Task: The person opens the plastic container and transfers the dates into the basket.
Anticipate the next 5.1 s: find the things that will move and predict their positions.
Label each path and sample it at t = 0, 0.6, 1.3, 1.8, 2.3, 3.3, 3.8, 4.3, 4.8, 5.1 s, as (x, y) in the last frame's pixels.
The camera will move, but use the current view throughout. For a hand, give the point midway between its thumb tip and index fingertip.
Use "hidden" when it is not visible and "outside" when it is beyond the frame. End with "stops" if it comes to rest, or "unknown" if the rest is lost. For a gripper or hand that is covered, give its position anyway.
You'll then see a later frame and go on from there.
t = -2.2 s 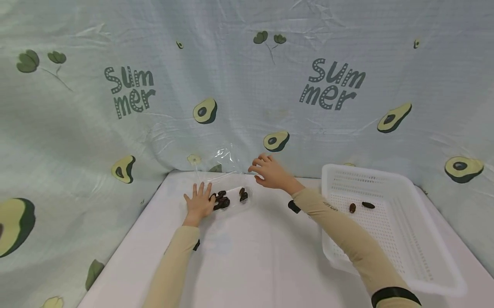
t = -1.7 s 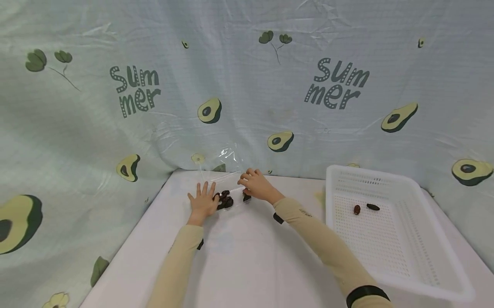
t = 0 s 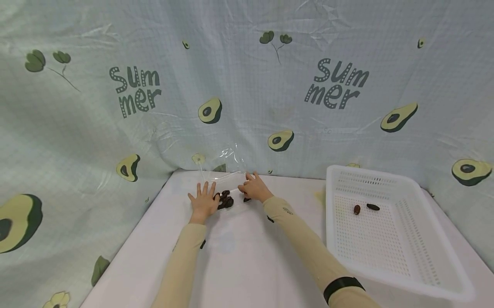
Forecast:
reddish-brown date: hidden hidden hidden hidden hidden (308, 181) (342, 179) (355, 177) (358, 178) (358, 181)
right hand: (241, 193) (244, 196) (242, 190) (239, 185) (250, 178) (304, 182) (338, 180) (352, 178) (355, 181) (355, 182)

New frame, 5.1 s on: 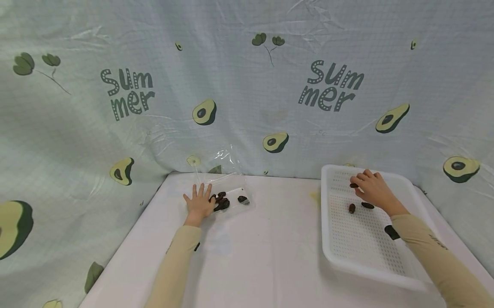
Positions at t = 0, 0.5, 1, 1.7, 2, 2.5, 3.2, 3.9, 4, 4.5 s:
reddish-brown date: (354, 186) (361, 210) stops
right hand: (351, 187) (352, 189) (347, 190) (313, 185) (296, 182) (259, 185) (225, 201) (221, 206) stops

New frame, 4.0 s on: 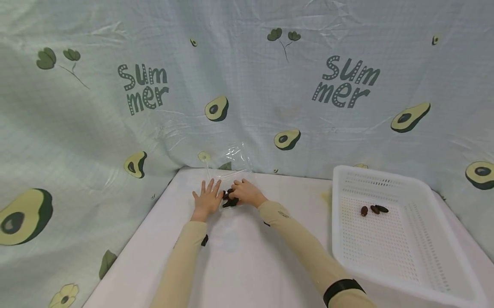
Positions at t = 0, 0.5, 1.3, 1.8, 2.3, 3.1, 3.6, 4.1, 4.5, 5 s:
long dark date: (233, 202) (234, 202) (235, 198) (243, 193) (257, 193) (319, 190) (351, 190) (373, 186) (375, 187) (368, 201)
right hand: (232, 203) (232, 203) (234, 197) (241, 191) (256, 189) (316, 188) (348, 189) (371, 186) (374, 187) (373, 191)

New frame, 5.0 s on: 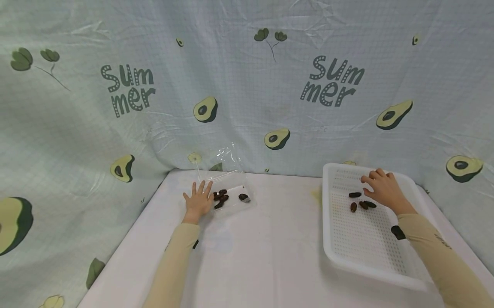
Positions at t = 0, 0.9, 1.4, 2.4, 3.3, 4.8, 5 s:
right hand: (360, 186) (360, 187) (340, 182) (270, 176) (238, 190) (237, 197) (236, 195)

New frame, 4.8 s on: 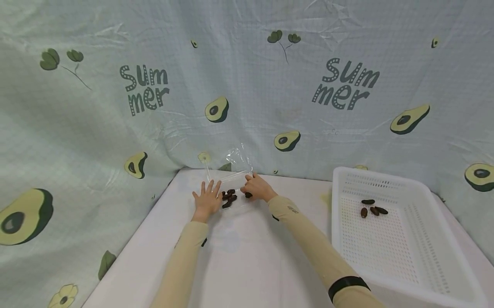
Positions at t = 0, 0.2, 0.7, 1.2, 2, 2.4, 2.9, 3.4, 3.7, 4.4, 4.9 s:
plump dark date: (249, 195) (248, 194) (250, 188) (257, 183) (288, 199) (323, 195) (356, 192) (362, 192) (359, 197) (350, 206) (350, 206)
right hand: (245, 197) (244, 195) (246, 187) (253, 182) (286, 195) (321, 195) (353, 192) (359, 193) (355, 197) (354, 200) (347, 197)

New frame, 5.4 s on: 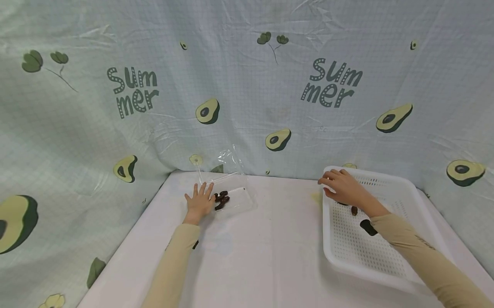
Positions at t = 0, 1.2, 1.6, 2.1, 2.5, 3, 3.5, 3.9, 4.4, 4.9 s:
small brown date: (224, 193) (224, 193) (224, 193) (223, 195) (228, 195) (233, 195) (233, 189) (243, 185) (269, 185) (308, 182)
right hand: (318, 187) (234, 194) (224, 196) (220, 195) (224, 193) (229, 193) (230, 188) (239, 183) (267, 184) (305, 182)

